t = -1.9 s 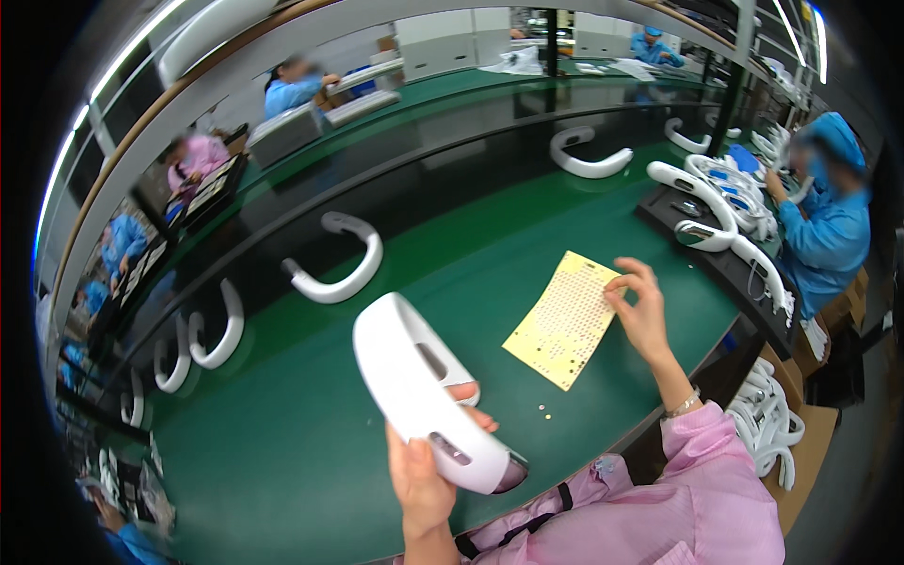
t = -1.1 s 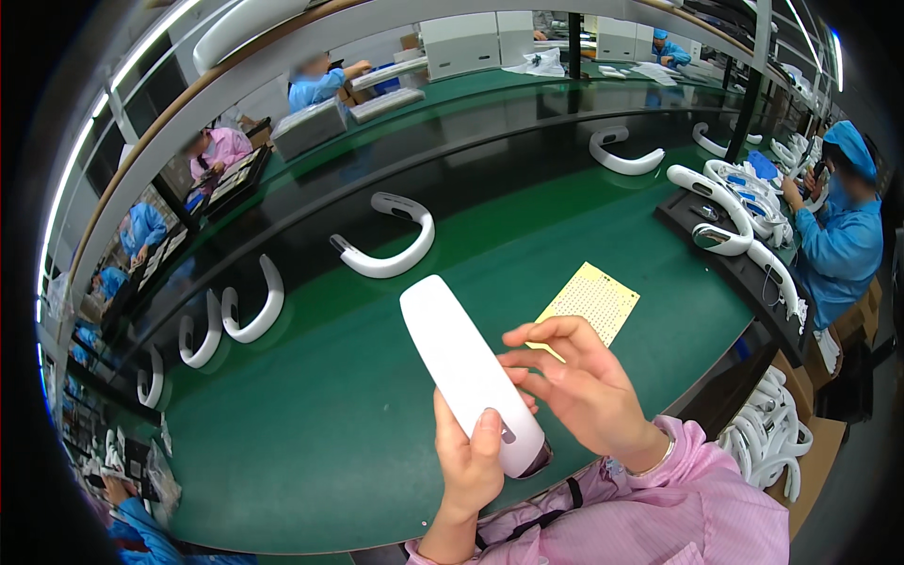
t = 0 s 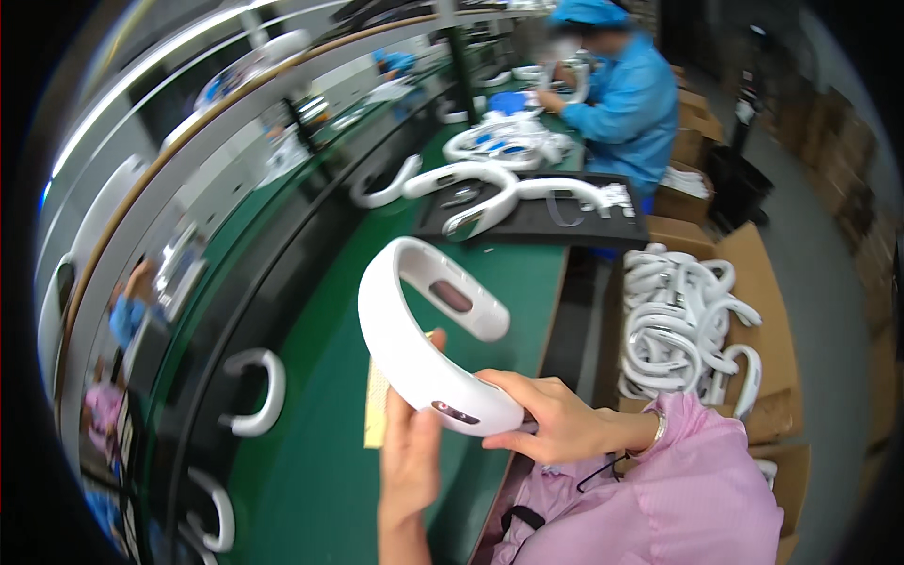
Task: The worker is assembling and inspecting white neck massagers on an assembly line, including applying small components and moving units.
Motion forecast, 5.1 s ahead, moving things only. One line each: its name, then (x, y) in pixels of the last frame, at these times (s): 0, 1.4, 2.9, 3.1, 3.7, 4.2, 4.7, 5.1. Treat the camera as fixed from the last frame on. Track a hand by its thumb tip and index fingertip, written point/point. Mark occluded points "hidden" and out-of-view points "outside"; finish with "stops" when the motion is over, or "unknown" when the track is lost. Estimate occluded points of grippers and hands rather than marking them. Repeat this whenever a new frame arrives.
white neck massager: (403, 339) (674, 248) hidden hidden hidden hidden hidden hidden
white neck massager: (273, 403) (285, 363) (308, 458) (301, 468) (294, 519) (307, 493) (307, 483) (304, 464)
left hand: (425, 408)/(410, 345) (282, 395)/(266, 375) outside/(303, 554) outside/(276, 563) outside outside/(266, 549) outside/(276, 549) outside/(287, 561)
right hand: (488, 448)/(475, 374) (668, 282)/(673, 270) (425, 464)/(400, 437) (396, 556)/(353, 520) (340, 496)/(320, 481) (332, 481)/(336, 499) (335, 479)/(335, 494) (345, 492)/(330, 472)

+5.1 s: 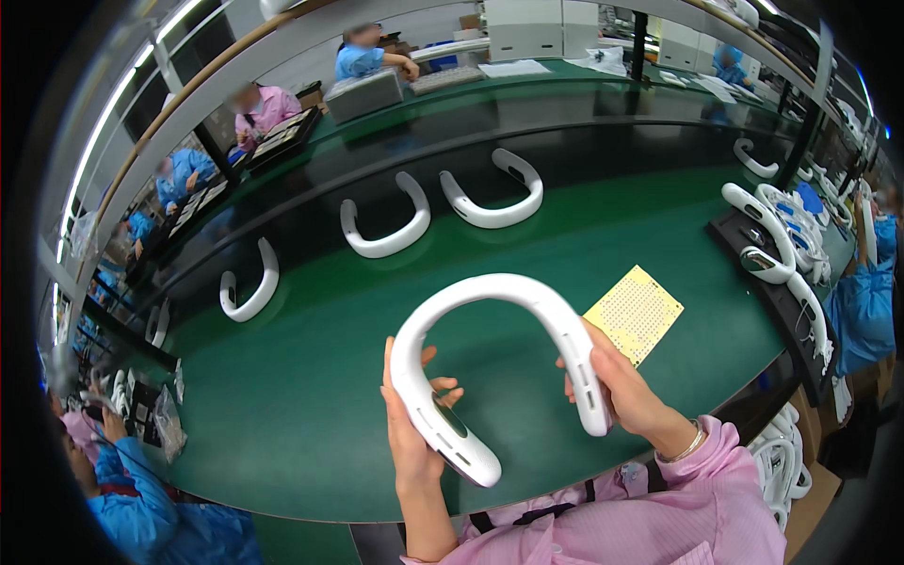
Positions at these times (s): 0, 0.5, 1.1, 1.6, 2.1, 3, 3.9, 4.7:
white neck massager: (487, 287) (489, 327) (536, 353) (535, 463) (532, 456) (501, 308) (447, 307) (339, 314)
white neck massager: (497, 218) (497, 218) (497, 218) (497, 218) (497, 218) (497, 218) (497, 218) (555, 168)
left hand: (388, 381)/(405, 349) (415, 370)/(455, 369) (490, 443)/(427, 390) (389, 381)/(449, 386) (393, 377)/(447, 371) (461, 425)/(467, 388) (438, 395)/(452, 363) (333, 401)/(361, 373)
right hand: (586, 353)/(564, 322) (566, 402)/(545, 334) (604, 372)/(620, 340) (607, 296)/(582, 327) (602, 329)/(580, 319) (615, 341)/(598, 324) (554, 387)/(534, 357) (558, 185)/(574, 172)

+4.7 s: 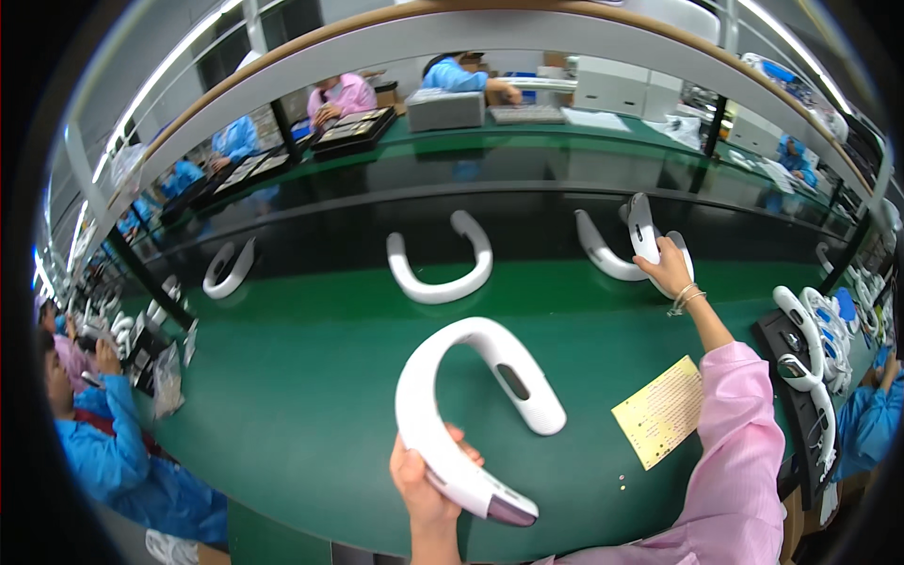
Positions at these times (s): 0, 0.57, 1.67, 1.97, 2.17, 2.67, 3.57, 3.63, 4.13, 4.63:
white neck massager: (431, 353) (424, 384) (537, 466) (494, 377) (480, 388) (374, 328) (408, 339) stops
white neck massager: (647, 243) (684, 280) (717, 454) stops
white neck massager: (614, 266) (649, 294) (682, 460) stops
white neck massager: (442, 292) (442, 292) (442, 292) (442, 292) (442, 292) (442, 292) (619, 400) (625, 454) (525, 478) (507, 447)
left hand: (406, 447)/(433, 417) (388, 477)/(428, 418) (394, 489)/(462, 442) (412, 429)/(476, 413) (438, 420)/(471, 411) (385, 376)/(388, 358) (504, 442)/(494, 387) (525, 481)/(525, 425) (456, 515)/(504, 498) (456, 510)/(501, 487)
right hand: (641, 258)/(658, 249) (669, 304)/(677, 273) (589, 479)/(630, 444) (509, 549)/(507, 486) (533, 539)/(508, 493) (488, 455)/(459, 422) (591, 429)/(576, 387) (602, 484)/(578, 438) (636, 468)/(593, 455) (606, 450)/(561, 448)

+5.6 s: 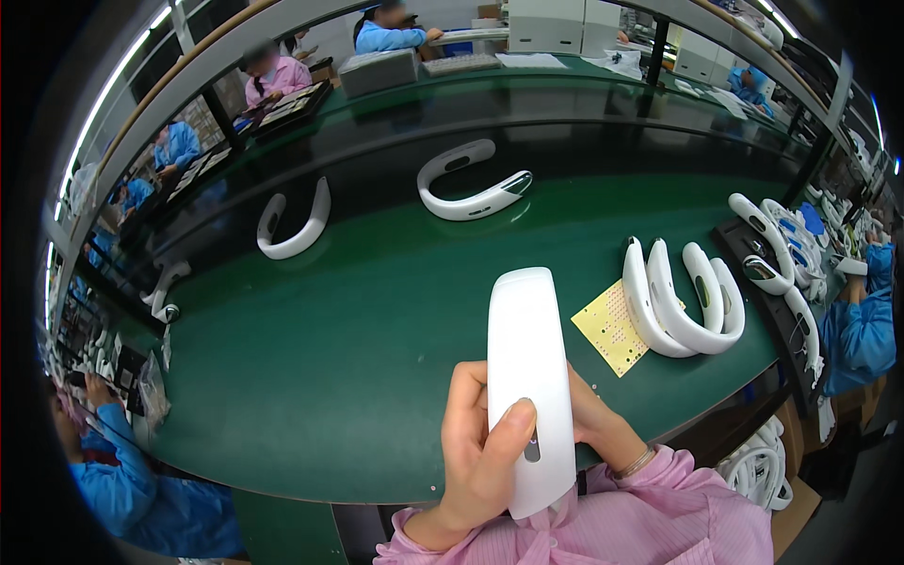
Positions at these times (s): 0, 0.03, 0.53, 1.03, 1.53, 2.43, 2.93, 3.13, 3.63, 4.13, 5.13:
white neck massager: (527, 339) (527, 338) (519, 314) (485, 342) (577, 315) (547, 459) (478, 392) (415, 321) (417, 295) (522, 161) (592, 176)
white neck massager: (299, 242) (299, 242) (299, 242) (299, 242) (299, 242) (299, 242) (299, 242) (299, 242) (299, 242) (299, 242) (442, 367)
left hand: (521, 402)/(513, 379) (520, 404)/(511, 380) (475, 407)/(490, 373) (463, 355)/(457, 338) (457, 387)/(469, 348) (382, 359)/(443, 370) (447, 359)/(444, 341) (439, 359)/(424, 321) (435, 329)/(421, 299) (421, 326)/(425, 308) (441, 399)/(399, 376)
right hand: (550, 346)/(513, 367) (550, 347)/(512, 368) (581, 345)/(537, 356) (574, 449)/(540, 353) (604, 355)/(606, 326) (609, 291)/(572, 323) (591, 353)/(564, 334) (635, 314)/(557, 367) (541, 439)/(528, 406) (546, 192)/(541, 176) (606, 339)/(548, 241)

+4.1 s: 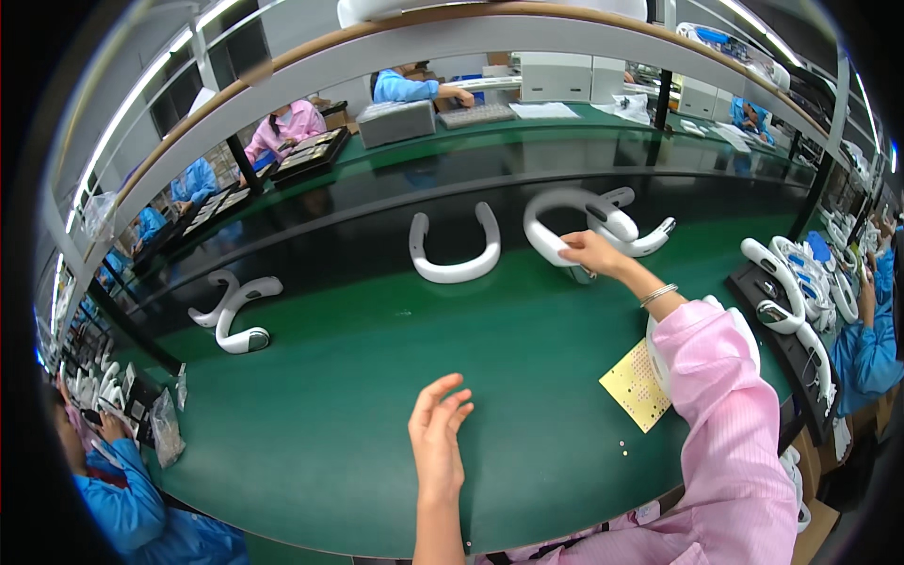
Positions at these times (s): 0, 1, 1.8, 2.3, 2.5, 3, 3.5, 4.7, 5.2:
white neck massager: (540, 226) (542, 254) stops
white neck massager: (456, 273) (511, 441) (518, 395) (546, 409) (549, 414) (550, 373) (541, 419) (648, 467) (581, 477)
left hand: (453, 397)/(455, 379) (480, 469)/(440, 449) (486, 457)/(517, 437) (545, 466)/(538, 440) (547, 470)/(538, 442) (476, 468)/(486, 416) (482, 419)/(473, 401) (454, 468)/(467, 436) (416, 405)/(463, 403)
right hand: (563, 256)/(558, 240) (636, 413)/(578, 320) (612, 411)/(570, 414) (579, 413)/(546, 428) (578, 416)/(546, 431) (620, 402)/(593, 400) (619, 504)/(587, 427) (652, 375)/(605, 385) (592, 369)/(586, 368)

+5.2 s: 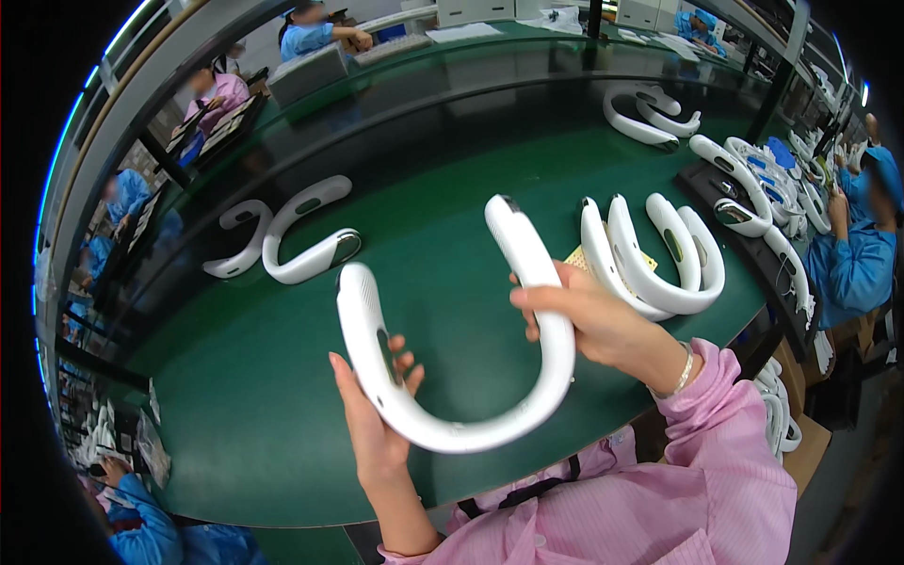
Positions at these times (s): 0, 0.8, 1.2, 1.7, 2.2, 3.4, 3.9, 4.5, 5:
white neck massager: (473, 436) (380, 152) stops
white neck massager: (273, 247) (290, 238) (339, 277) (385, 334) (393, 333) (434, 305) (449, 366) (432, 354) (482, 331)
left hand: (329, 354)/(384, 342) (374, 364)/(377, 351) (310, 405)/(335, 347) (363, 417)/(403, 375) (371, 424)/(411, 378) (409, 430)/(409, 363) (393, 389)/(358, 359) (430, 366)/(426, 343) (442, 448)/(385, 384)
right hand: (514, 286)/(511, 285) (339, 256)/(331, 233) (536, 245)/(487, 293) (565, 341)/(526, 324) (540, 328)/(508, 333) (540, 317)/(514, 325) (562, 403)/(539, 316) (518, 420)/(481, 319) (574, 345)/(578, 296)

